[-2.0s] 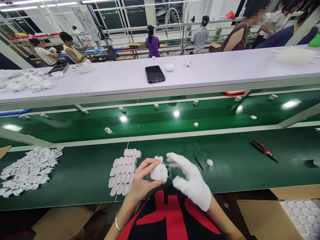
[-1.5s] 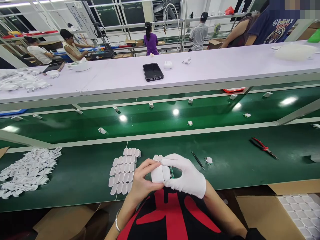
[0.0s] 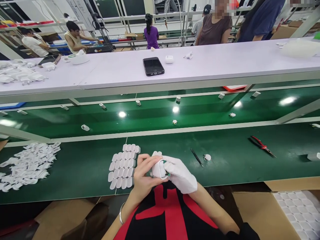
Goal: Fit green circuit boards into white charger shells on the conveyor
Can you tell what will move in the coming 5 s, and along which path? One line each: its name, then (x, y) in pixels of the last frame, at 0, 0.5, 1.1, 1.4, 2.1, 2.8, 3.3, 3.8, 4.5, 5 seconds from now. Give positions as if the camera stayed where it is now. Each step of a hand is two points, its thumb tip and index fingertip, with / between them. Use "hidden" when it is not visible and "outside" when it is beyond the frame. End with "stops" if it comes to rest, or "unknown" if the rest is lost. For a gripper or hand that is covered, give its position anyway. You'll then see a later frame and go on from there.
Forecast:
white charger shell: (158, 169) (155, 168) (155, 158) (160, 149) (167, 120) stops
green circuit board with white cap: (163, 169) (156, 168) (156, 158) (160, 149) (167, 120) stops
white charger shell: (158, 153) (158, 153) hidden hidden (158, 153) (161, 149) (159, 158) (156, 160) (158, 159) (160, 162)
green circuit board with white cap: (175, 122) (175, 122) (175, 122) (175, 122) (150, 113) (166, 145) (144, 168) (142, 165) (148, 162) (150, 167)
left hand: (167, 177)/(161, 159) (161, 181)/(159, 158) (159, 166)/(159, 151) (159, 156)/(159, 147) (159, 159)/(161, 149) (165, 154)/(163, 141) (156, 157)/(162, 148) (158, 155)/(160, 149) (161, 155)/(162, 150) (162, 157)/(163, 150)
right hand: (164, 164)/(157, 165) (172, 155)/(164, 151) (158, 168)/(158, 146) unknown

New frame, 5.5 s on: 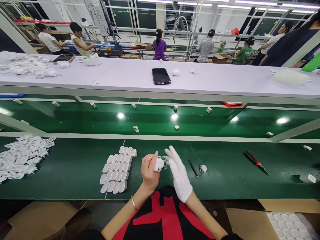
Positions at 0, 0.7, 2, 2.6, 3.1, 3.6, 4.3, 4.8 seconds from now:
white charger shell: (158, 164) (161, 166) (164, 158) (160, 155) (162, 157) stops
green circuit board with white cap: (161, 163) (164, 165) (164, 162) (160, 155) (163, 158) stops
black tweezers: (193, 168) (193, 168) (193, 168) (191, 157) (187, 156) (183, 155) (180, 155) (183, 155)
left hand: (156, 161)/(157, 153) (157, 162)/(161, 153) (166, 164)/(163, 148) (160, 157)/(163, 153) (163, 161)/(160, 149) (163, 162)/(162, 152) stops
right hand: (169, 162)/(170, 148) (163, 158)/(159, 154) (167, 158)/(166, 151) (184, 157)/(186, 159) unknown

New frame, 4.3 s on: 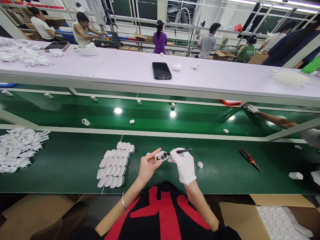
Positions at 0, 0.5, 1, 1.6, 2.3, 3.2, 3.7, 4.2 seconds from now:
white charger shell: (161, 156) (160, 156) (160, 158) (158, 156) (159, 156) (126, 148) (127, 129) (144, 121)
green circuit board with white cap: (162, 156) (161, 157) (161, 158) (159, 156) (159, 157) (127, 148) (127, 129) (144, 121)
green circuit board with white cap: (132, 121) (132, 121) (132, 121) (132, 121) (132, 121) (132, 121) (132, 121) (90, 99)
left hand: (163, 160)/(161, 149) (161, 159)/(161, 149) (161, 160)/(160, 150) (160, 158)/(158, 148) (161, 159)/(159, 149) (133, 151)/(136, 147) (102, 125)/(100, 124) (103, 116)/(100, 115)
right hand: (172, 150)/(174, 151) (176, 150)/(178, 149) (176, 149)/(178, 149) (172, 151)/(174, 151) (173, 150)/(174, 150) (156, 149)/(159, 140) (131, 133)/(136, 130) (163, 130)/(167, 124)

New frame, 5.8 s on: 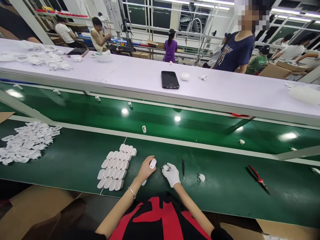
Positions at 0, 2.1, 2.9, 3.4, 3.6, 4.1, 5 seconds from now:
green circuit board with white cap: (166, 167) (159, 180) (167, 173) (167, 171) (166, 172) (167, 175) (162, 175)
white charger shell: (153, 163) (156, 184) (162, 174) (162, 173) (161, 172) (163, 174) (165, 177)
left hand: (155, 166)/(156, 160) (156, 190)/(157, 194) (163, 182)/(170, 167) (164, 180)/(171, 165) (162, 180)/(170, 166) (162, 180)/(171, 167) (167, 184)/(171, 170)
right hand: (164, 169)/(165, 163) (172, 185)/(166, 191) (177, 180)/(173, 173) unknown

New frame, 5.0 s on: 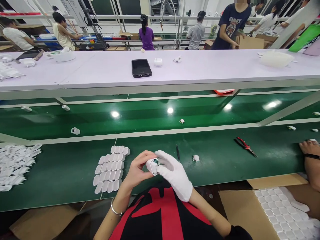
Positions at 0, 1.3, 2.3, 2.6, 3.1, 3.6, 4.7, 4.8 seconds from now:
green circuit board with white cap: (155, 165) (148, 153) (156, 160) (156, 160) (156, 159) (148, 154) (154, 121) (154, 121)
white charger shell: (152, 166) (148, 155) (155, 160) (155, 160) (155, 159) (148, 155) (154, 121) (154, 121)
white charger shell: (126, 151) (126, 151) (126, 151) (126, 151) (126, 151) (126, 151) (133, 152) (134, 153)
green circuit board with white cap: (182, 121) (182, 121) (182, 121) (182, 121) (182, 121) (182, 121) (129, 114) (134, 117)
black tweezers: (178, 153) (177, 151) (167, 145) (167, 144) (168, 141) (172, 147) stops
left hand: (156, 171)/(157, 158) (144, 157)/(152, 146) (158, 165)/(160, 151) (158, 165)/(159, 151) (157, 164)/(158, 149) (150, 159)/(146, 149) unknown
right hand: (158, 167)/(157, 152) (175, 152)/(176, 153) (161, 144)/(164, 146) (160, 145)/(164, 146) (162, 142)/(165, 144) (161, 155)/(162, 146) (136, 127)/(137, 127) (141, 131)/(142, 130)

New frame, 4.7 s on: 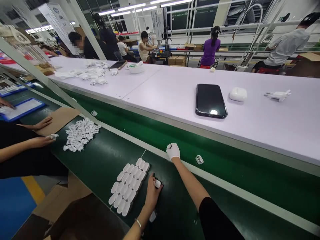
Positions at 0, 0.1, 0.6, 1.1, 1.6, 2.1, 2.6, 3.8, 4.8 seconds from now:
white charger shell: (155, 180) (155, 180) (171, 226) outside outside outside outside outside outside
green circuit board with white cap: (169, 147) (174, 157) hidden hidden hidden hidden hidden hidden hidden
right hand: (168, 148)/(169, 147) (171, 157)/(172, 155) outside/(185, 220) outside outside outside outside outside unknown

